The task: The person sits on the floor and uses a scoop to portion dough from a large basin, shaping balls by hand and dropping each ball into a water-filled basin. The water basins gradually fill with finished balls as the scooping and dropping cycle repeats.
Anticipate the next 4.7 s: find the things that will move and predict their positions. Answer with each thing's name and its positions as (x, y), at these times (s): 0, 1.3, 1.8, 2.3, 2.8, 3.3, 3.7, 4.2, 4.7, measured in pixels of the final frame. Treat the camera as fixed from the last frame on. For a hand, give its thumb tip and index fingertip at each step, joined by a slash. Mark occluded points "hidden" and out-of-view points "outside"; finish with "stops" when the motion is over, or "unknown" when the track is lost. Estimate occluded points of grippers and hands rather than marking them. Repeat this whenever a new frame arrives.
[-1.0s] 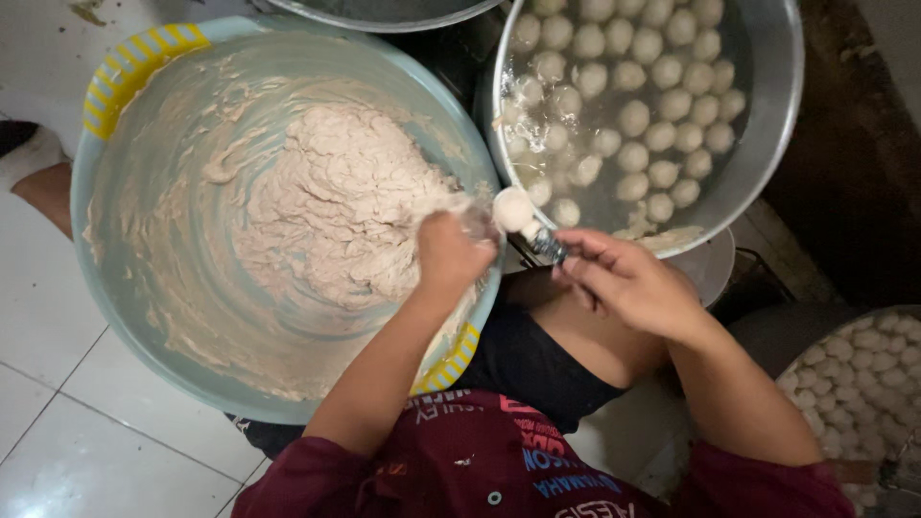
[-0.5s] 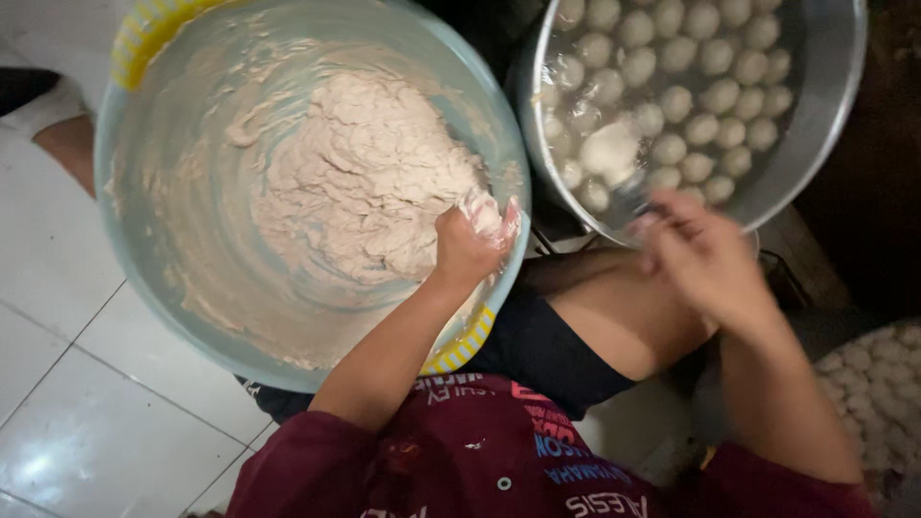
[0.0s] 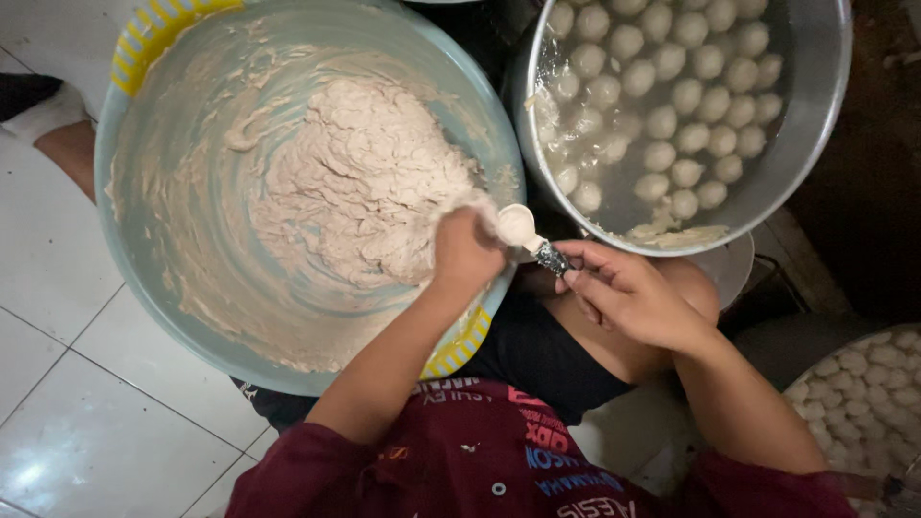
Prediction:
white scoop with dark handle: (535, 243) (534, 233) (646, 154) (535, 234) (651, 155) (533, 228) (594, 170) (648, 122) (532, 224)
pale dough ball: hidden hidden hidden hidden hidden (512, 208) (577, 135) hidden hidden
left hand: (504, 238)/(489, 228) (516, 221)/(505, 211) (500, 201)/(491, 207) (529, 228)/(511, 214) (493, 204)/(482, 210) (527, 221)/(512, 214) (440, 146)/(396, 155) (509, 192)/(504, 195) (521, 218)/(509, 203)
right hand: (571, 279)/(550, 247) (572, 269)/(554, 237) (654, 205)/(653, 170) (572, 269)/(552, 235) (658, 199)/(665, 157) (561, 263)/(545, 224) (617, 207)/(602, 177) (650, 185)/(653, 153) (573, 260)/(552, 228)

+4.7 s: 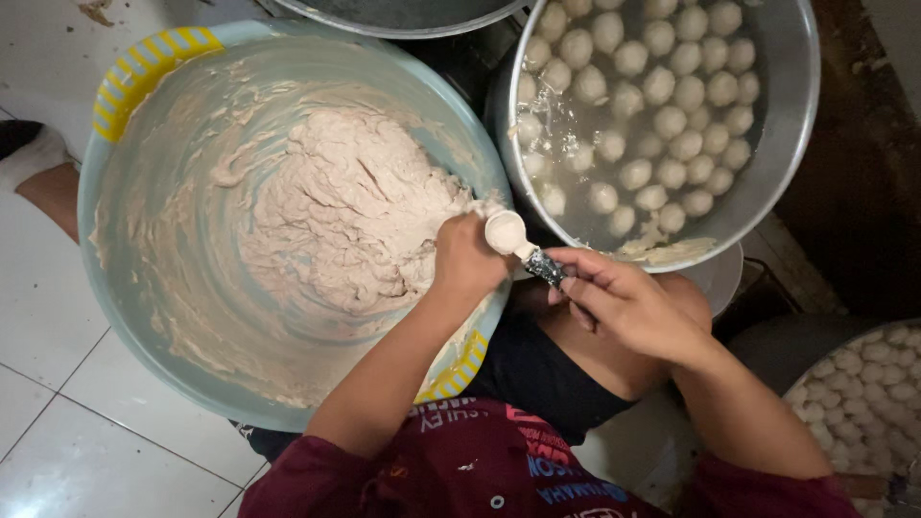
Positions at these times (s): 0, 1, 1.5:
white scoop with dark handle: (525, 250) (529, 255) (617, 175)
left hand: (514, 242)/(501, 228) (517, 240)/(505, 228) (488, 224)/(481, 230)
right hand: (568, 285)/(546, 253) (564, 291)/(543, 252) (630, 205)/(631, 168)

